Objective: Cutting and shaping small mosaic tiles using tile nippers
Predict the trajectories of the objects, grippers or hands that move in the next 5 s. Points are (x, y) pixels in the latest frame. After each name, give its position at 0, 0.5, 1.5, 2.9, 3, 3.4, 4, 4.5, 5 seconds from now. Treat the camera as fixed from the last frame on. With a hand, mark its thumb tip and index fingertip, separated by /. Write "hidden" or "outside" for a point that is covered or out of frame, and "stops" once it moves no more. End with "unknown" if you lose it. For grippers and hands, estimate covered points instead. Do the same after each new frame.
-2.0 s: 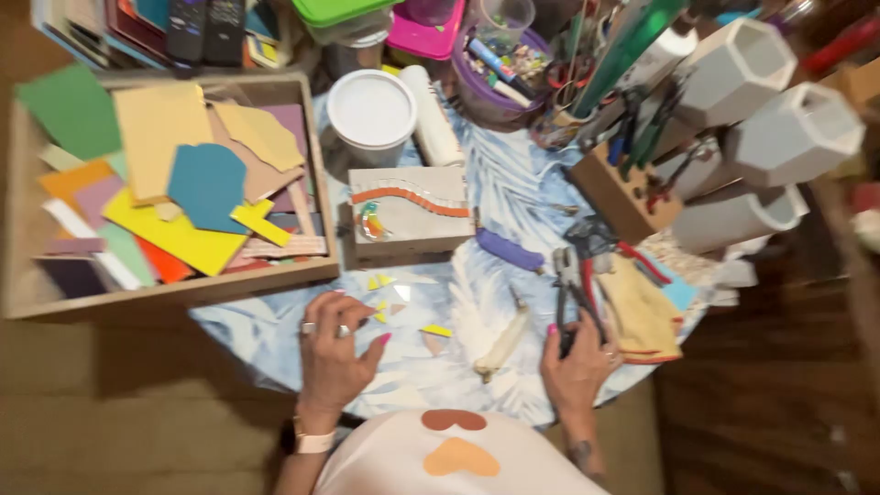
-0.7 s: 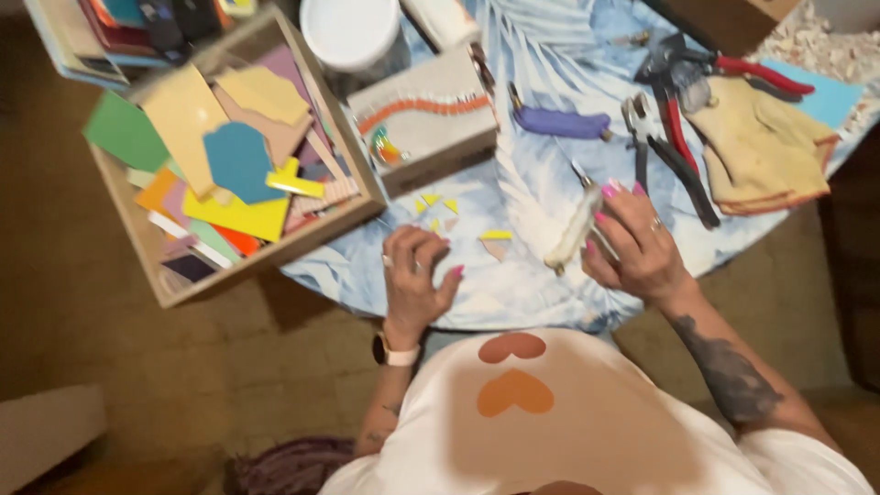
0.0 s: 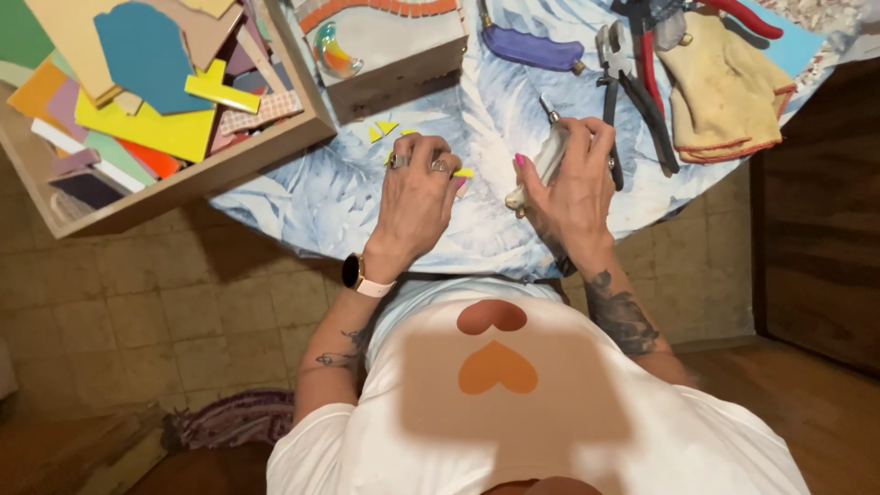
red-handled tile nippers: (657, 16) (657, 16) (657, 16) (508, 153) (487, 162) (473, 144) (461, 135) (460, 137) (458, 144)
small yellow tile strip: (462, 173) (460, 169) (455, 160) (356, 171) (353, 170) (372, 161) (394, 148) (391, 151) (392, 155)
left hand: (460, 177)/(453, 170) (457, 164)/(458, 147) (458, 149)/(449, 141) (346, 168)/(334, 157) (343, 169)/(331, 158) (350, 158)/(346, 148) (378, 144)/(372, 133) (369, 145)/(368, 140) (371, 153)/(371, 148)
right hand: (520, 155)/(563, 122) (607, 122)/(634, 107) (614, 122)/(629, 118) (533, 173)/(542, 173) (505, 168)/(526, 166) (496, 169)/(482, 154) (503, 155)/(479, 124) stops

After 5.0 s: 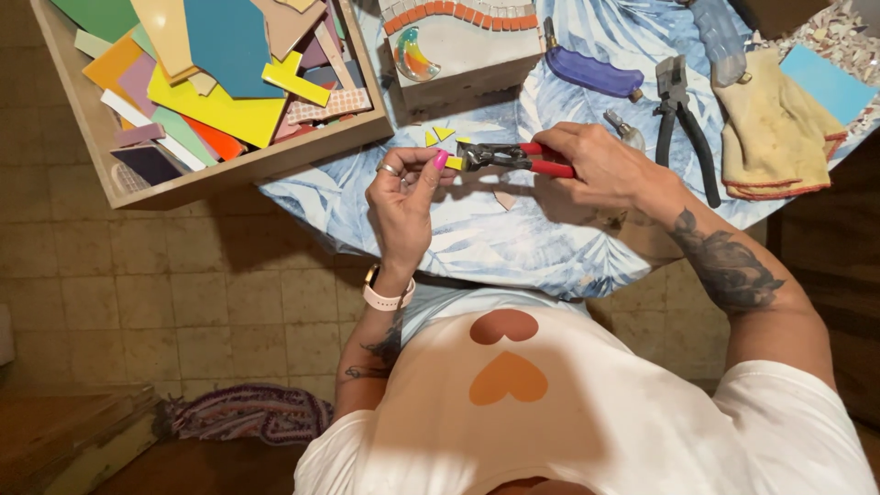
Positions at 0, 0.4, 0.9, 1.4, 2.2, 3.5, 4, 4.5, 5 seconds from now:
red-handled tile nippers: (517, 158) (518, 156) (512, 153) (508, 148) (505, 145) (524, 141) (515, 143) stops
left hand: (439, 157)/(437, 153) (441, 156)/(436, 153) (438, 150)/(437, 137) (439, 149)/(443, 153) (427, 147)/(438, 137) (437, 147)/(443, 134) (445, 156)/(444, 143) stops

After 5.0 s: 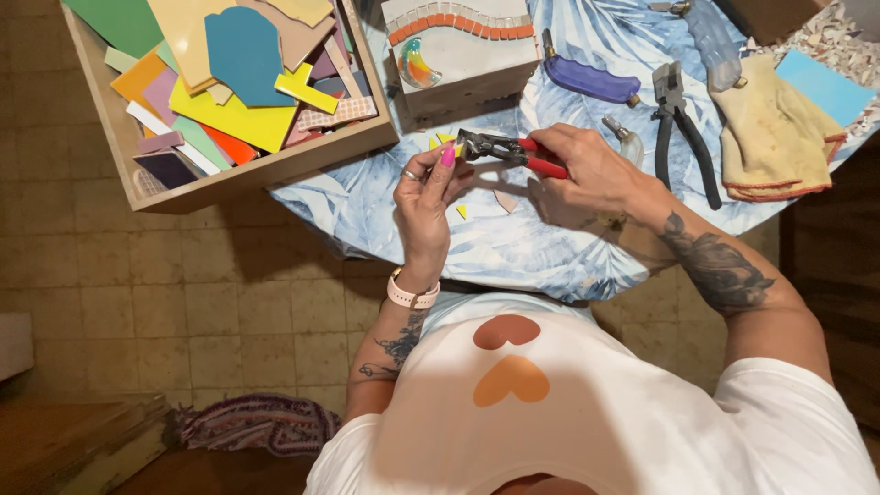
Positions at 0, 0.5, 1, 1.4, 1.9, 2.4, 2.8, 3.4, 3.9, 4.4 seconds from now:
red-handled tile nippers: (513, 151) (510, 153) (512, 155) (512, 156) (531, 153) (729, 139) (854, 130) (868, 18) (781, 97) (824, 109)
small yellow tile strip: (457, 151) (454, 150) (456, 152) (451, 154) (455, 155) (673, 52) (810, 22) (763, 59) (719, 47) (817, 46)
left hand: (446, 154)/(448, 147) (442, 156)/(449, 148) (444, 159)/(448, 156) (437, 162)/(443, 160) (439, 161)/(445, 162) (665, 44)/(659, 53) (815, 5)/(802, 15) (759, 49)/(754, 56) (717, 36)/(712, 43) (828, 26)/(814, 42)
right hand: (548, 179)/(527, 142) (546, 183)/(525, 146) (548, 184)/(528, 153) (547, 185)/(527, 146) (559, 184)/(542, 144) (700, 161)/(688, 138) (816, 154)/(853, 120) (769, 67)/(783, 60) (782, 138)/(770, 119) (805, 141)/(823, 106)

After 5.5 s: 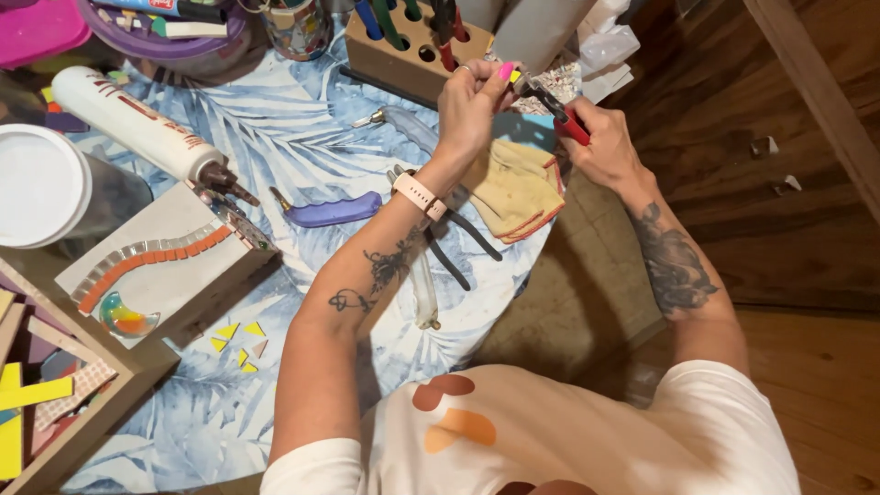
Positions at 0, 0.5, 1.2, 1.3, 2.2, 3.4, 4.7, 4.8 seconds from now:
red-handled tile nippers: (555, 110) (532, 131) (448, 245) stops
clear-handled glass cutter: (424, 286) (424, 286) (412, 291) (412, 285) (394, 367) (394, 364) (385, 364) (382, 364)
small yellow tile strip: (514, 76) (461, 130) (363, 348) (352, 373) (345, 373) (340, 374) stops
left hand: (507, 68)/(509, 78) (450, 125)/(452, 130) (359, 373)/(354, 372) (351, 373)/(342, 379) (327, 380)/(328, 355) (355, 381)/(323, 359) (338, 391)/(332, 359) (340, 390)/(326, 356)
right hand: (570, 140)/(571, 126) (533, 148)/(550, 119) (403, 287)/(424, 255) (413, 284)/(421, 252) (405, 365)/(398, 342) (404, 372)/(400, 346) stops

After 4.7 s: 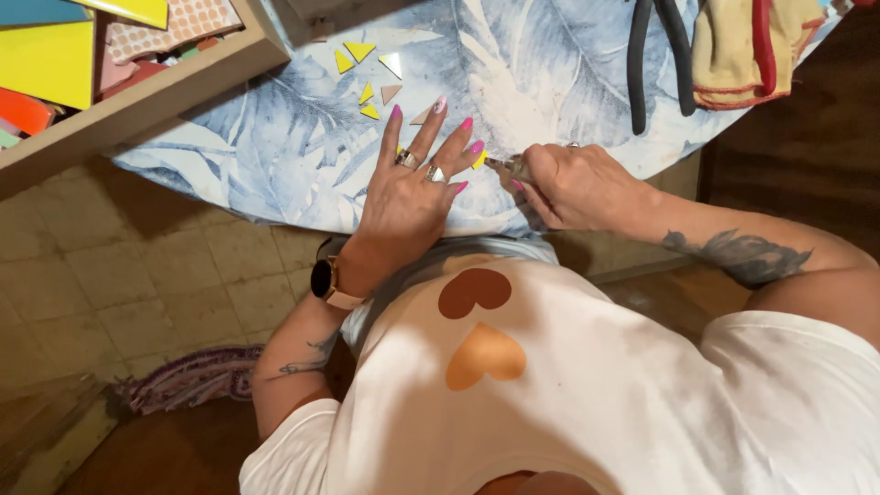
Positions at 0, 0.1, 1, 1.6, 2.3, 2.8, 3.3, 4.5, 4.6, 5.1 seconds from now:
black-handled pliers: (657, 30) (657, 30) (657, 30) (657, 30) (663, 20) (535, 126) (471, 126) stops
clear-handled glass cutter: (523, 173) (521, 172) (516, 171) (557, 157) (570, 169) stops
small yellow tile strip: (478, 161) (478, 160) (487, 160) (489, 170) (439, 145) (391, 122) (371, 122) (387, 134) stops
left hand: (471, 179)/(477, 139) (473, 179)/(476, 131) (474, 188)/(475, 132) (489, 173)/(481, 168) (488, 178)/(483, 190) (386, 131)/(357, 120) (368, 133)/(346, 105) (383, 164)/(381, 129) stops
right hand: (523, 190)/(538, 170) (523, 188)/(539, 168) (514, 181)/(542, 170) (549, 117)/(590, 95) (657, 57)/(698, 54) (580, 141)/(568, 149) (525, 142)/(544, 147) (533, 134)/(544, 139) (531, 135)/(542, 141) (524, 133)/(540, 138)

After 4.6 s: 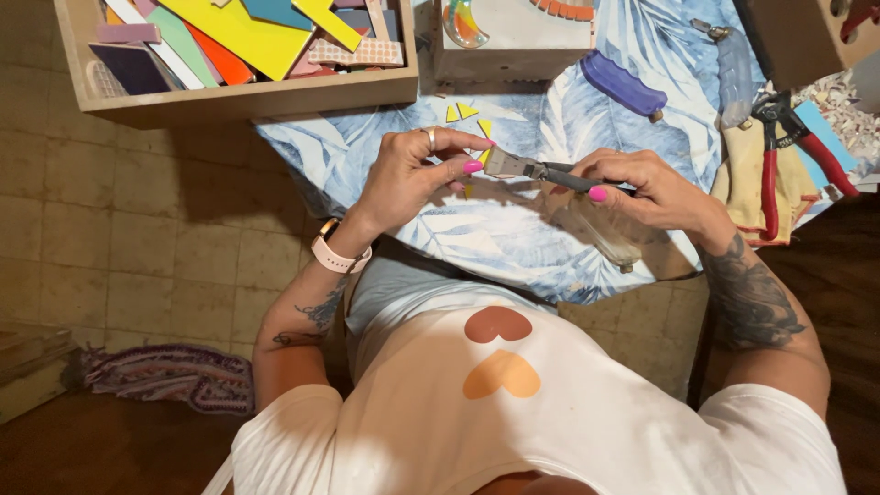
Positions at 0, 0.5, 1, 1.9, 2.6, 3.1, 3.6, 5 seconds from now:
black-handled pliers: (553, 173) (549, 174) (547, 177) (548, 179) (547, 176) (544, 172) (546, 172) (550, 145)
left hand: (480, 172)/(488, 147) (476, 173)/(483, 149) (475, 171)/(479, 149) (479, 176)/(484, 153) (481, 175)/(485, 150) (480, 171)/(482, 145) (482, 169)/(487, 146) (467, 151)/(465, 123)
right hand: (590, 192)/(595, 203) (583, 192)/(593, 201) (580, 195)/(587, 200) (582, 196)/(585, 202) (583, 206)/(585, 184) (584, 202)/(579, 189) (579, 203)/(579, 188) (569, 178)/(581, 177)

